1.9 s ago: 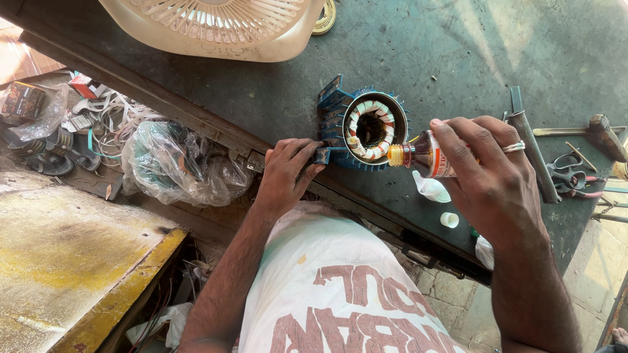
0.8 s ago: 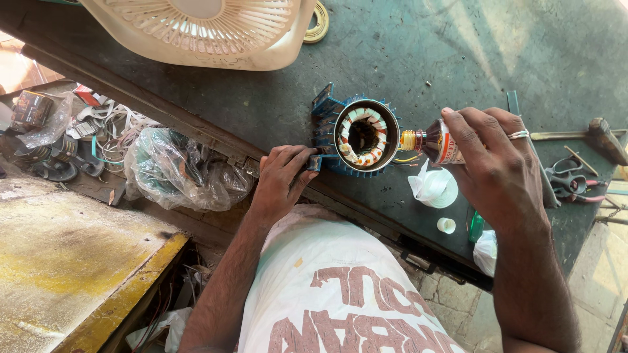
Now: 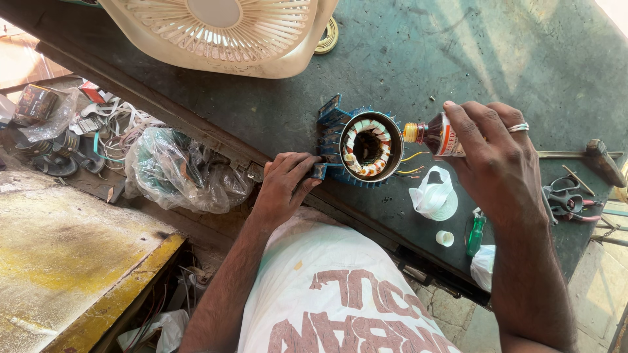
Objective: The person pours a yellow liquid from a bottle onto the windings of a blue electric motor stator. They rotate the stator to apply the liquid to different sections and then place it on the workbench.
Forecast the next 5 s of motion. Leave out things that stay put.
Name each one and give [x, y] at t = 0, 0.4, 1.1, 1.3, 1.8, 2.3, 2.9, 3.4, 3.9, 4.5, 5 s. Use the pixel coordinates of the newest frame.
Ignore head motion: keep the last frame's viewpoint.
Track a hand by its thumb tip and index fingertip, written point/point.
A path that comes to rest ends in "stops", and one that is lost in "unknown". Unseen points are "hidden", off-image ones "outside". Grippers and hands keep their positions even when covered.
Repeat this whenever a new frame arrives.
small bottle of amber liquid: [448, 134] [443, 128] [430, 116] [427, 116] [419, 116] [415, 120] [409, 124] [406, 127] [402, 133] [399, 143] [398, 149]
right hand: [446, 160]/[448, 106] [442, 156]/[443, 101] [430, 142]/[427, 86] [428, 139]/[424, 86] [423, 134]/[415, 88] [417, 131]/[411, 91] [418, 135]/[404, 95] [416, 135]/[401, 98] [417, 139]/[394, 102] [421, 146]/[393, 112] [419, 149]/[391, 117]

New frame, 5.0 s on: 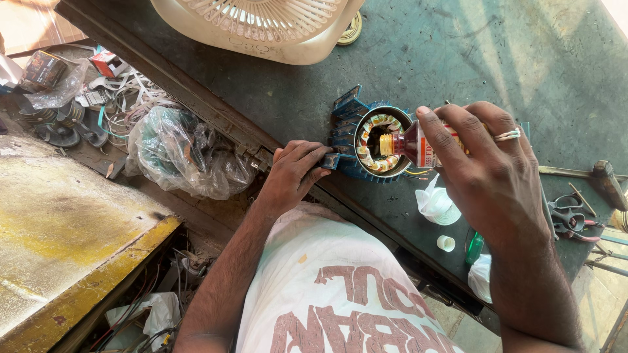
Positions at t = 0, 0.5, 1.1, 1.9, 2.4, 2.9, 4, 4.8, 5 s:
small bottle of amber liquid: [425, 145] [424, 150] [425, 155] [423, 156] [421, 151] [415, 145] [437, 167] [430, 161] [429, 161]
right hand: [444, 148]/[423, 111] [440, 154]/[422, 115] [440, 154]/[422, 123] [438, 159]/[420, 124] [435, 149]/[415, 116] [435, 149]/[411, 110] [453, 170]/[431, 134] [446, 164]/[427, 128] [444, 164]/[424, 128]

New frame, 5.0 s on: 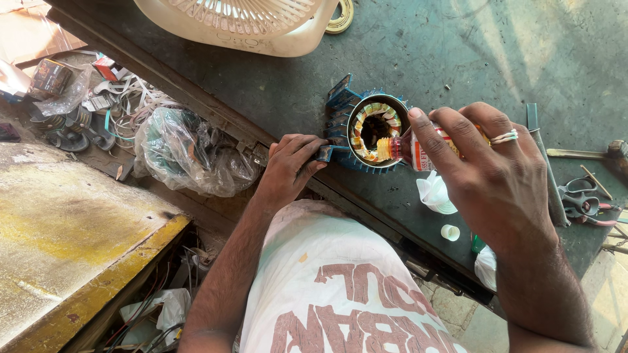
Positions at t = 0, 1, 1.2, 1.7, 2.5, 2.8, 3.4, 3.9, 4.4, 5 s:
blue electric motor stator: [372, 129] [372, 130] [373, 131] [372, 131] [372, 131] [374, 131] [377, 132] [372, 122] [318, 142] [332, 117]
small bottle of amber liquid: [423, 149] [428, 155] [444, 157] [460, 153] [464, 135] [464, 130] [470, 126] [514, 193] [556, 202] [535, 213]
left hand: [325, 166]/[325, 142] [325, 166]/[325, 142] [327, 165]/[325, 142] [328, 165]/[327, 142] [325, 167]/[326, 143] [327, 167]/[326, 142] [337, 174]/[324, 144] [350, 132]/[342, 127] [367, 114]/[336, 108] [383, 95]/[386, 92]
right hand: [439, 151]/[416, 114] [446, 156]/[422, 120] [462, 161]/[439, 124] [472, 151]/[457, 117] [473, 137]/[461, 100] [478, 132]/[462, 93] [446, 149]/[483, 88] [481, 206]/[528, 167] [521, 211]/[578, 176] [505, 217]/[556, 189]

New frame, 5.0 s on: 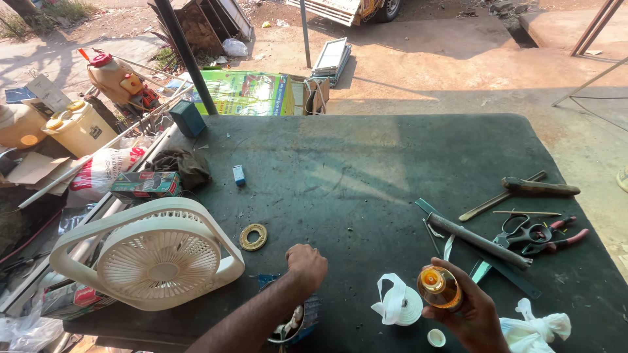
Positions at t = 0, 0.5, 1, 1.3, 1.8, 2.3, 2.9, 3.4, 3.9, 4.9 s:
blue electric motor stator: [289, 314] [301, 307] [295, 311] [295, 311] [284, 316] [285, 311] [279, 313] [279, 312] [284, 309] [286, 312]
small bottle of amber liquid: [441, 288] [447, 290] [432, 290] [402, 297] [333, 304] [315, 319] [307, 322] [332, 331] [332, 330] [330, 336]
left hand: [305, 277]/[306, 273] [321, 277]/[321, 270] [258, 296]/[253, 299] [247, 334]/[246, 330] outside/[255, 318] outside/[258, 295] outside/[252, 294] outside/[282, 315] [297, 350]/[291, 312] [300, 352]/[294, 317]
right hand: [423, 309]/[436, 261] [433, 310]/[446, 264] [427, 314]/[423, 268] [385, 327]/[390, 272] [325, 323]/[328, 278] [323, 335]/[308, 289] [308, 342]/[302, 296] [315, 346]/[334, 305] [317, 343]/[333, 300] [315, 348]/[330, 304]

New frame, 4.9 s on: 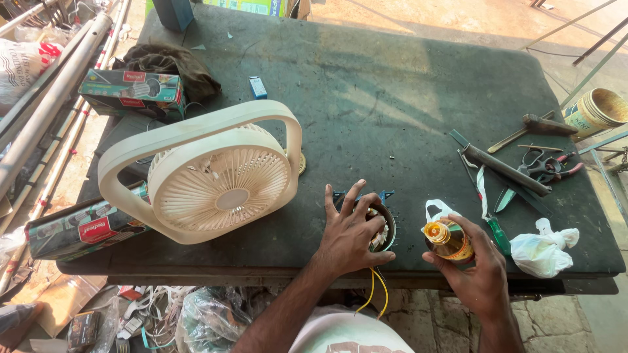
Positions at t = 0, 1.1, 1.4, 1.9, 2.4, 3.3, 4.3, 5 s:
small bottle of amber liquid: [449, 241] [406, 230] [397, 228] [389, 218] [395, 203] [430, 216] [415, 241] [396, 232]
left hand: [391, 260]/[377, 230] [330, 244]/[326, 235] [331, 243]/[327, 234] [333, 243]/[330, 235] [333, 244]/[329, 237] stops
right hand: [427, 254]/[451, 213] [421, 236]/[397, 212] [418, 229]/[386, 212] [406, 218]/[379, 203] [411, 202]/[384, 186] [449, 219]/[422, 195] [431, 242]/[405, 223] [414, 231]/[385, 215]

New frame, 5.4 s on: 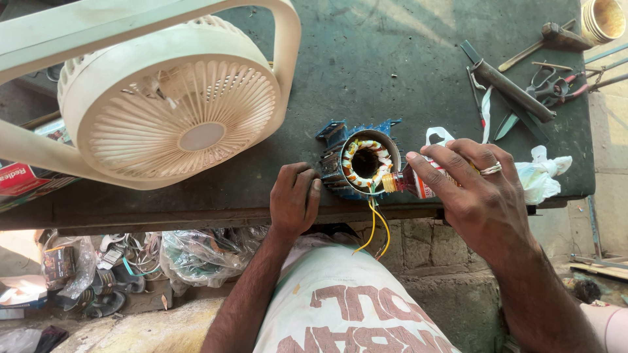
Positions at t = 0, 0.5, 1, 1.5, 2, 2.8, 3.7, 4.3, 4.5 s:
small bottle of amber liquid: [421, 178] [425, 179] [425, 181] [417, 177] [400, 165] [394, 145] [399, 138] [408, 135] [410, 136]
right hand: [437, 181]/[413, 157] [441, 183]/[418, 157] [442, 185]/[417, 161] [432, 180]/[408, 156] [415, 168]/[390, 143] [413, 146]/[382, 123] [417, 137]/[389, 116] [427, 134]/[397, 111] [430, 135]/[402, 112]

